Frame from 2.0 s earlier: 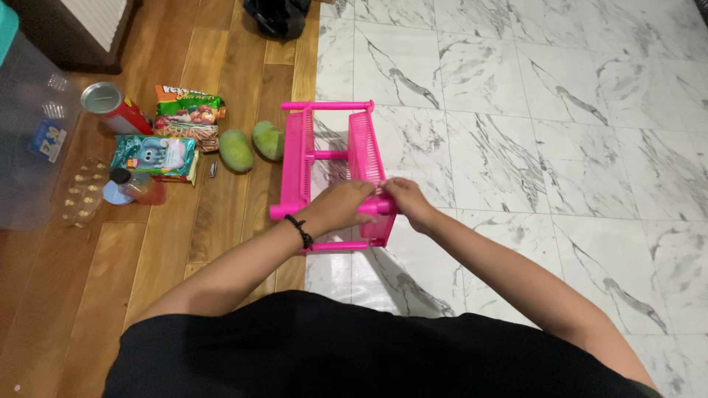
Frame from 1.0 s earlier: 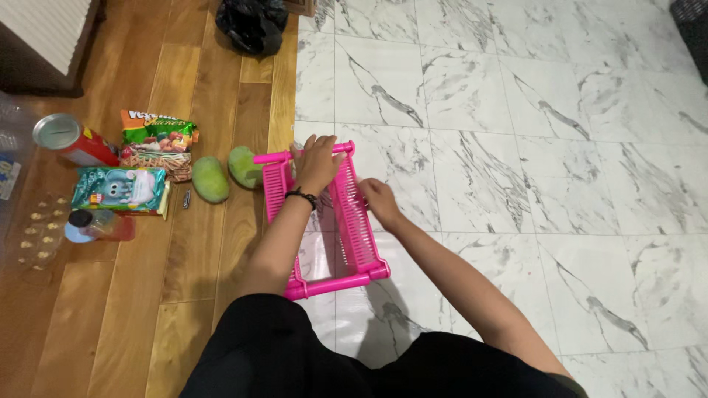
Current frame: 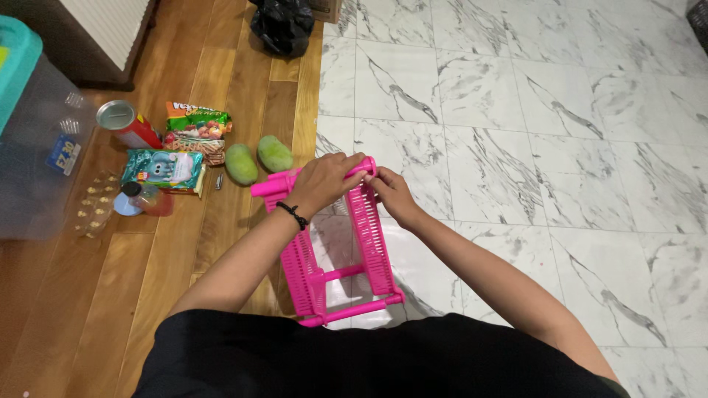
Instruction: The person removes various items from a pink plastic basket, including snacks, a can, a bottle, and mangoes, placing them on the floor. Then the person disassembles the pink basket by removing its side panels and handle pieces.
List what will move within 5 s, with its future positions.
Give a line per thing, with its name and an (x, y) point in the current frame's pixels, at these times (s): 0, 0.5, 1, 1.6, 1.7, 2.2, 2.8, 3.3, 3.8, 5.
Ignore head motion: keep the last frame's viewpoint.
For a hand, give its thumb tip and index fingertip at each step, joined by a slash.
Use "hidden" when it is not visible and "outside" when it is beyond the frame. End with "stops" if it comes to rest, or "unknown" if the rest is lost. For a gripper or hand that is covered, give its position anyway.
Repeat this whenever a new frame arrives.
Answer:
pink slotted basket tray without feet: (373, 238) (377, 229) (369, 166) (336, 167) (336, 166) (365, 150) (435, 176) (426, 190) stops
pink slotted basket tray with short feet: (298, 252) (297, 248) (294, 194) (274, 182) (274, 182) (252, 178) (256, 179) (278, 184) (288, 188) (306, 205)
pink plastic tube: (343, 272) (347, 267) (341, 191) (335, 188) (334, 188) (328, 186) (316, 163) (334, 145) (345, 138) (364, 163)
pink plastic tube: (357, 310) (352, 309) (362, 242) (330, 235) (330, 235) (326, 224) (329, 219) (358, 200) (376, 189) (366, 230)
pink plastic tube: (326, 176) (324, 173) (319, 170) (324, 193) (324, 194) (295, 194) (274, 196) (256, 188) (239, 180) (238, 225)
pink plastic tube: hidden hidden (313, 108) (298, 116) (298, 117) (278, 114) (260, 114) (237, 116) (230, 123) (251, 154)
left hand: (366, 176)/(362, 159) (366, 173)/(360, 153) (350, 135)/(340, 147) (359, 166)/(348, 173) (357, 163)/(347, 171) (332, 166)/(321, 173) (311, 194)/(290, 183) (282, 175)/(267, 181) (259, 162)/(249, 174) (350, 241)/(337, 216)
right hand: (368, 176)/(361, 177) (375, 173)/(368, 172) (376, 168)/(369, 155) (374, 204)/(359, 192) (360, 207)/(350, 192) (374, 171)/(375, 164) (409, 208)/(407, 203) (395, 222)/(393, 217) (380, 202)/(380, 187) (378, 231)/(370, 217)

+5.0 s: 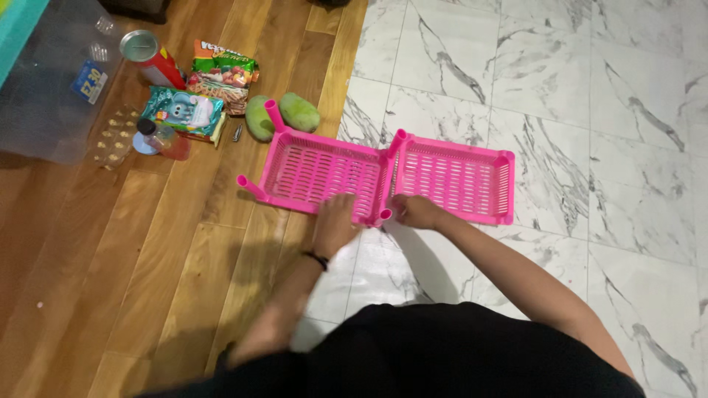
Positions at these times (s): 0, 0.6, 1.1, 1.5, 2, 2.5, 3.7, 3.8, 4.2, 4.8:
pink slotted basket tray with short feet: (325, 179) (316, 181) (320, 179) (325, 180) (326, 180) (319, 174) (318, 171) (317, 173) (311, 180) (298, 95)
pink plastic tube: (395, 144) (380, 166) (389, 166) (396, 166) (411, 164) (422, 193) hidden hidden (403, 234) (403, 234)
pink plastic tube: (384, 217) (349, 235) (355, 232) (364, 234) (366, 233) (373, 221) (369, 206) (363, 209) (373, 213) (368, 185)
pink plastic tube: (252, 189) (237, 179) (244, 172) (250, 172) (249, 173) (242, 176) (239, 178) (238, 180) (236, 159) (256, 3)
pink plastic tube: (274, 116) (276, 115) (286, 107) (292, 109) (291, 109) (276, 108) (268, 108) (266, 109) (274, 105) (314, 4)
left hand: (364, 225)/(355, 197) (358, 236)/(355, 228) (363, 237)/(360, 228) (368, 239)/(365, 229) (367, 237)/(366, 226) (374, 227)/(366, 221) (344, 206)/(346, 205) (324, 198)/(327, 196) (318, 211)/(301, 216) (319, 153)/(307, 132)
right hand: (397, 218)/(391, 202) (388, 181)/(374, 151) (388, 182)/(388, 178) (386, 181)/(387, 173) (390, 164)/(395, 165) (420, 187)/(422, 187) (357, 214)/(373, 198) (356, 219)/(370, 207) (366, 213)/(370, 219) (378, 181)/(369, 179)

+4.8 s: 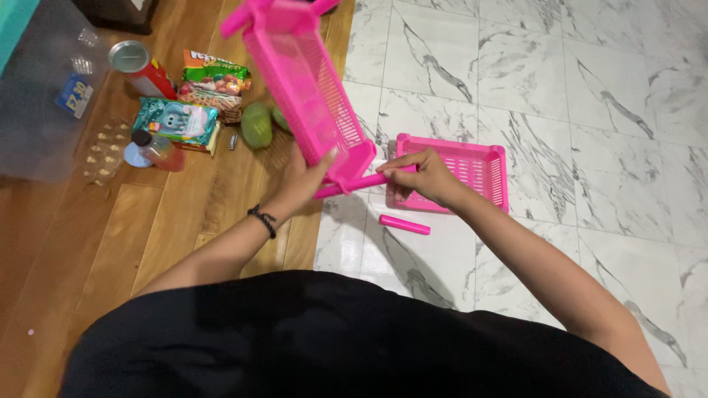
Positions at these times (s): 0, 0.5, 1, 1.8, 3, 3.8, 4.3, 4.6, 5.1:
pink slotted basket tray with short feet: (310, 94) (335, 60) (326, 88) (273, 110) (295, 122) (140, 177) (125, 177) (117, 175) (100, 159)
pink plastic tube: (374, 179) (356, 164) (368, 184) (415, 214) (396, 215) (390, 215) stops
pink plastic tube: (269, 6) (334, 2) outside hidden (260, 14) (47, 65) (12, 61) (2, 57) outside
pink plastic tube: (325, 6) (352, 24) (376, 40) (322, 27) (346, 30) (160, 62) (141, 52) (133, 51) (94, 33)
left hand: (333, 148)/(317, 129) (332, 108)/(295, 76) (340, 130)/(308, 110) (276, 152)/(254, 138) (291, 158)/(273, 144) (152, 224)/(133, 214) (144, 228)/(125, 220) (137, 224)/(118, 217) (125, 211)/(109, 201)
right hand: (390, 173)/(381, 172) (356, 177)/(356, 165) (343, 194)/(351, 179) (406, 219)/(403, 206) (393, 226)/(385, 213) (361, 138)/(362, 135) (360, 130)/(362, 133) (360, 139)/(364, 136) (258, 162)/(259, 164)

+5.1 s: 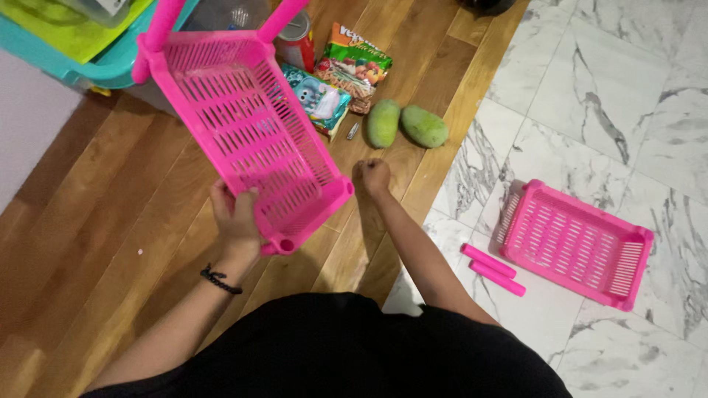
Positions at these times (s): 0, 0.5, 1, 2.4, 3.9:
pink slotted basket tray with short feet: (246, 135) (268, 129) (462, 155) (497, 231) (496, 199)
pink plastic tube: (166, 17) (198, 15) (574, 34) (572, 266) (487, 268)
pink plastic tube: (282, 17) (311, 17) (589, 82) (619, 186) (594, 168)
left hand: (250, 189)/(239, 176) (274, 179)/(259, 166) (444, 195)/(423, 167) (489, 231)/(513, 207) (456, 233)/(474, 212)
right hand: (363, 161)/(363, 163) (382, 156)/(378, 161) (563, 203)/(571, 191) (502, 239)/(524, 227) (470, 280)/(466, 257)

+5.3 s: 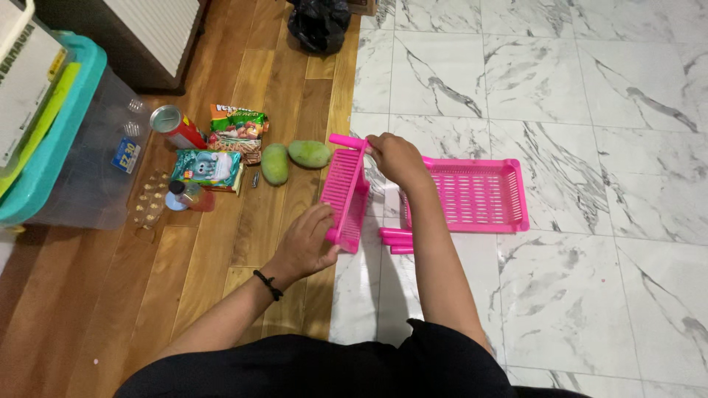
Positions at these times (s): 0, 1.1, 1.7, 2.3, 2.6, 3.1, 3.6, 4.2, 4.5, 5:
pink slotted basket tray with short feet: (346, 197) (343, 193) (351, 184) (355, 179) (350, 161) (363, 156) (356, 188) (359, 193) (356, 203) (349, 211)
pink plastic tube: (394, 153) (446, 206) (424, 243) (418, 246) stops
left hand: (337, 245)/(332, 218) (338, 239)/(332, 212) (348, 230)/(341, 203) (360, 218)/(351, 188) (361, 195)/(342, 163) (346, 186)/(346, 161) (335, 180)/(322, 159) (358, 191)/(352, 186) (365, 192)/(361, 181) (369, 178)/(369, 182)
right hand: (367, 147)/(369, 141) (435, 213)/(435, 206) (410, 247)/(403, 231) (401, 240)/(394, 222) (411, 160)/(407, 157) (372, 167)/(369, 174) (383, 191)/(380, 185) (390, 162)/(399, 163) (386, 162)/(388, 163) (374, 177)/(382, 159)

